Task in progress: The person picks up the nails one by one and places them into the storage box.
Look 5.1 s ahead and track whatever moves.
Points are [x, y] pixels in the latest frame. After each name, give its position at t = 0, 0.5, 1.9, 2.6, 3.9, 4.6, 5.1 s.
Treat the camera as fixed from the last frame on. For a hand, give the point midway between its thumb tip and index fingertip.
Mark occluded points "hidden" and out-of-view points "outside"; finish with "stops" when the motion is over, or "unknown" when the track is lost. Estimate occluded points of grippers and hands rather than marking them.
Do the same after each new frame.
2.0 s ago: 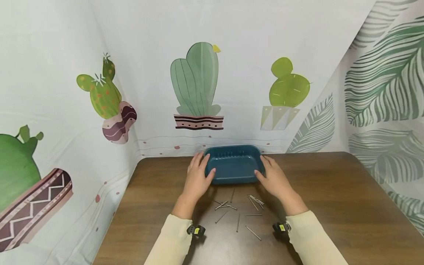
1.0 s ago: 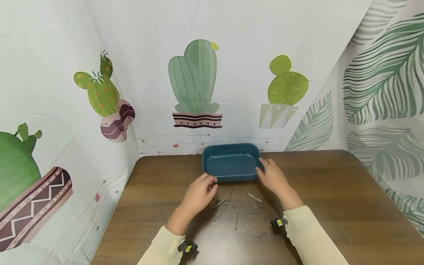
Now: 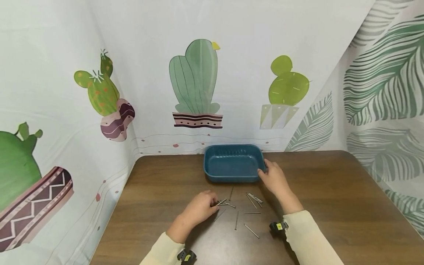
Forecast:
silver metal nail: [221, 202] [221, 201] [221, 198] [224, 192] [223, 175] [223, 168] [222, 166]
left hand: [219, 207] [218, 207] [215, 204] [217, 199] [219, 181] [219, 175] [219, 172]

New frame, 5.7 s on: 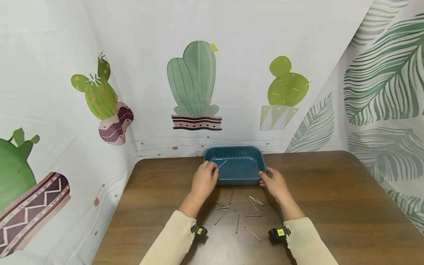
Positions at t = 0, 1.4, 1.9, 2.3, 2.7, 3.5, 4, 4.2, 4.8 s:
left hand: [219, 170] [220, 166] [219, 170] [220, 175] [221, 182] [224, 198] [224, 206] stops

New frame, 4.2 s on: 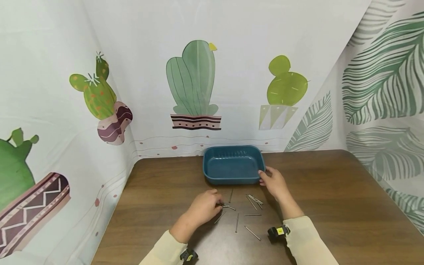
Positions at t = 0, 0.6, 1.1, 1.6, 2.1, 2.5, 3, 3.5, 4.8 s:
silver metal nail: [225, 206] [225, 206] [225, 206] [226, 206] [226, 206] [226, 204] [226, 201] [225, 192] hidden
left hand: [223, 206] [223, 208] [223, 208] [223, 208] [223, 208] [223, 206] [224, 203] [225, 195] [224, 173]

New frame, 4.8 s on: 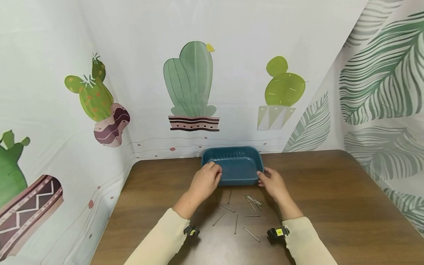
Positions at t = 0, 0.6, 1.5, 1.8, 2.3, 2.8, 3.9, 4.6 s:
silver metal nail: hidden [222, 159] [223, 172] stops
left hand: [222, 174] [222, 164] [224, 156] [225, 157] [226, 161] [226, 170] [222, 195] [220, 219]

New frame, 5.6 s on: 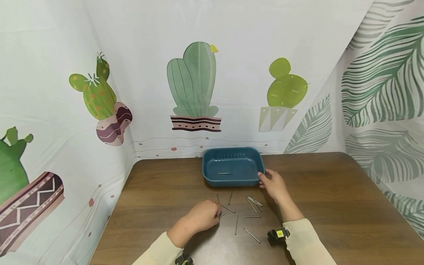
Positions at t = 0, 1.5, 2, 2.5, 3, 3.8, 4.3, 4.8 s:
silver metal nail: [221, 216] [221, 214] [222, 209] [222, 203] [223, 191] [222, 170] [221, 162] [220, 159]
left hand: [216, 219] [217, 217] [217, 213] [219, 207] [220, 193] [222, 172] [223, 163] [223, 160]

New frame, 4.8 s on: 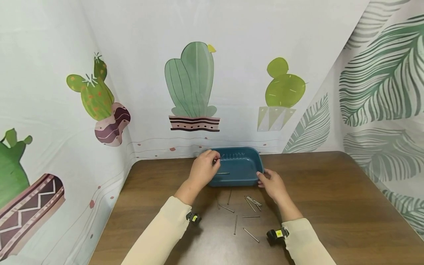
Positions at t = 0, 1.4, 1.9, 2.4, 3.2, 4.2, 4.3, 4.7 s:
left hand: [222, 160] [224, 167] [228, 188] [229, 205] [228, 210] stops

